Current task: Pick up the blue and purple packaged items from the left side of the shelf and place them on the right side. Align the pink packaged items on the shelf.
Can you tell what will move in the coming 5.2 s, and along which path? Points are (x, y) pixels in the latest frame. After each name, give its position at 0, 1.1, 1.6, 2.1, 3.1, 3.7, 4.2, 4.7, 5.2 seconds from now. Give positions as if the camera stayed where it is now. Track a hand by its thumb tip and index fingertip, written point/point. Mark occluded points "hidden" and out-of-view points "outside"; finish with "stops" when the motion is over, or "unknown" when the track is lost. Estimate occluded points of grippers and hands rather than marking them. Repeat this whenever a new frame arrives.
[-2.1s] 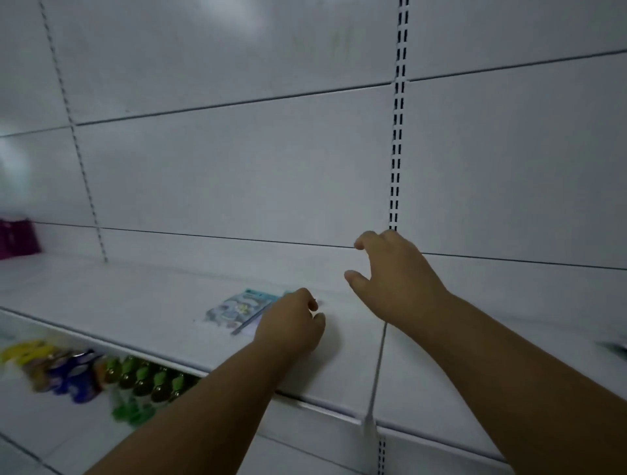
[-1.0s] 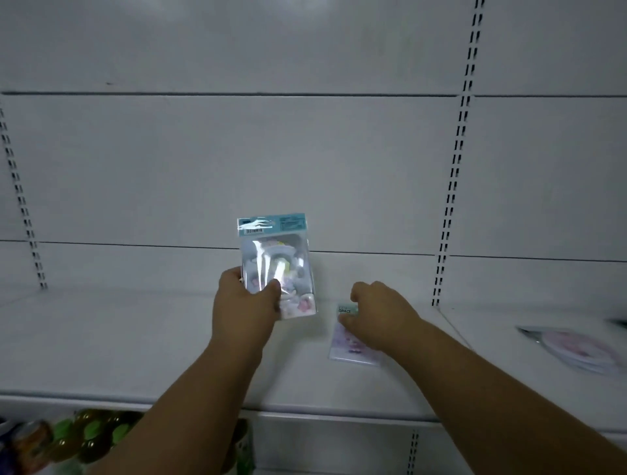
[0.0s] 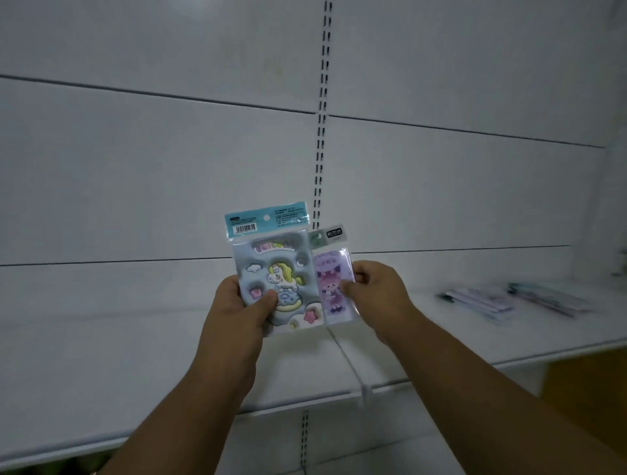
blue cartoon notebook packet: (275, 269) (465, 264) (477, 262) (549, 267) (556, 296) stops
purple cartoon notebook packet: (332, 276) (486, 284) (485, 295) stops
left hand: (271, 291)/(265, 281) (457, 280)/(447, 273) (467, 277)/(462, 270) (502, 248)/(505, 253) (508, 274)/(500, 269) (428, 288)/(414, 284) (397, 312)/(379, 317) (418, 328)/(407, 319) (418, 335)/(406, 325)
right hand: (343, 286)/(339, 283) (496, 282)/(502, 282) (492, 257)/(491, 275) (567, 269)/(572, 275) (557, 261)/(552, 250) (459, 262)/(453, 247) (424, 305)/(426, 301) (439, 328)/(431, 319) (442, 330)/(441, 327)

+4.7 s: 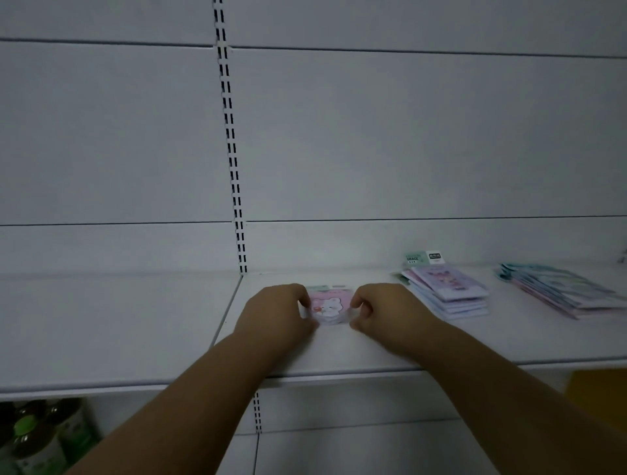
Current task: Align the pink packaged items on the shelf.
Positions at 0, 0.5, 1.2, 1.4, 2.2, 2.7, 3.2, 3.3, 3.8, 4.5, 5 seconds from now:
purple cartoon notebook packet: (446, 278) (446, 278) (446, 278) (446, 278) (447, 276) (451, 278) (450, 265) (446, 262) (438, 267) (437, 285) (446, 283)
stack of purple notebook packets: (450, 294) (450, 294) (450, 294) (450, 294) (459, 300) (457, 266) (455, 264) (451, 261) (442, 269) (446, 303) (454, 301)
left hand: (319, 314)/(311, 302) (318, 322)/(307, 309) (308, 316)/(297, 315) (316, 311)/(302, 299) (438, 278)/(429, 282) (448, 278)/(469, 254) (447, 261)/(449, 241) (449, 264)/(448, 248) (431, 287)/(425, 274) (427, 290)/(418, 305) (433, 308)/(422, 318)
right hand: (351, 316)/(349, 304) (352, 319)/(354, 315) (351, 319)/(352, 320) (355, 307)/(357, 304) (466, 281)/(482, 290) (457, 272)/(461, 255) (463, 260)/(455, 250) (461, 259)/(452, 249) (453, 277)/(444, 272) (451, 283)/(477, 304) (477, 302)/(502, 317)

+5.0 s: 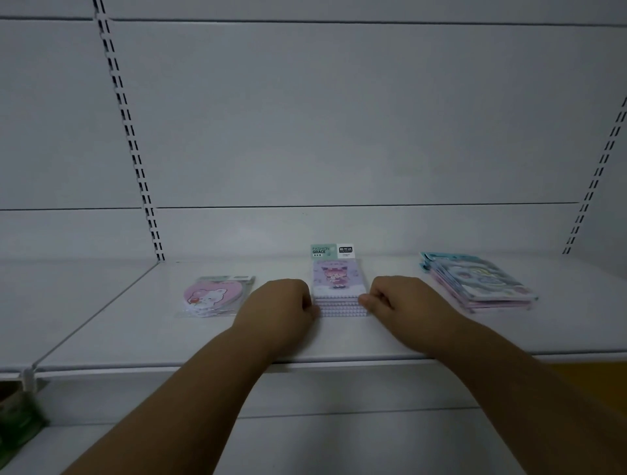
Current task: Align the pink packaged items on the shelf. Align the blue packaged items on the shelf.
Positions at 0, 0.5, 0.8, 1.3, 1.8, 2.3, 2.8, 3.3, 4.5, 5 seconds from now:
left hand: (317, 298)/(304, 309) (317, 300)/(304, 308) (316, 298)/(302, 307) (310, 286)/(301, 300) (310, 289)/(301, 297) (282, 285)/(277, 282) (182, 308)/(168, 302) (176, 306)/(170, 311) (481, 279)/(457, 278) (464, 266)/(441, 276)
right hand: (360, 293)/(381, 309) (358, 307)/(372, 311) (358, 304)/(371, 310) (362, 295)/(373, 302) (362, 291)/(374, 303) (345, 284)/(358, 290) (229, 310)/(252, 304) (238, 309)/(249, 318) (498, 239)/(506, 244) (486, 263)/(491, 269)

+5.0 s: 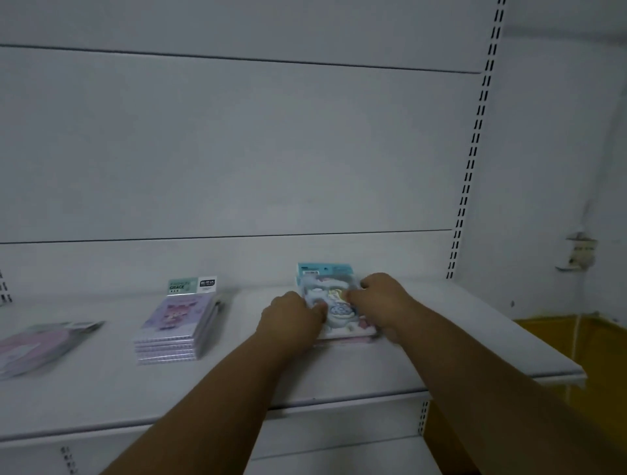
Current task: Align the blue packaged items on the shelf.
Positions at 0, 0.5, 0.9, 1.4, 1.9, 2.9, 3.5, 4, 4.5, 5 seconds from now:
blue cartoon notebook packet: (333, 301) (331, 294) (333, 295) (330, 291) (321, 305) stops
stack of blue notebook packets: (336, 309) (331, 294) (333, 295) (330, 291) (323, 318) stops
left hand: (321, 299)/(305, 309) (320, 309)/(314, 284) (317, 322)/(313, 293) (310, 323)/(305, 299) (294, 324)/(286, 315) (290, 334)/(287, 332) (292, 330)/(284, 338) (294, 313)/(287, 309) (290, 311)/(286, 305) (292, 333)/(287, 338)
right hand: (344, 295)/(349, 301) (334, 292)/(338, 276) (345, 309)/(342, 294) (345, 304)/(347, 301) (331, 298)/(358, 313) (353, 331)/(362, 337) (358, 336)/(366, 340) (344, 293)/(353, 311) (349, 288)/(358, 314) (353, 337)/(367, 342)

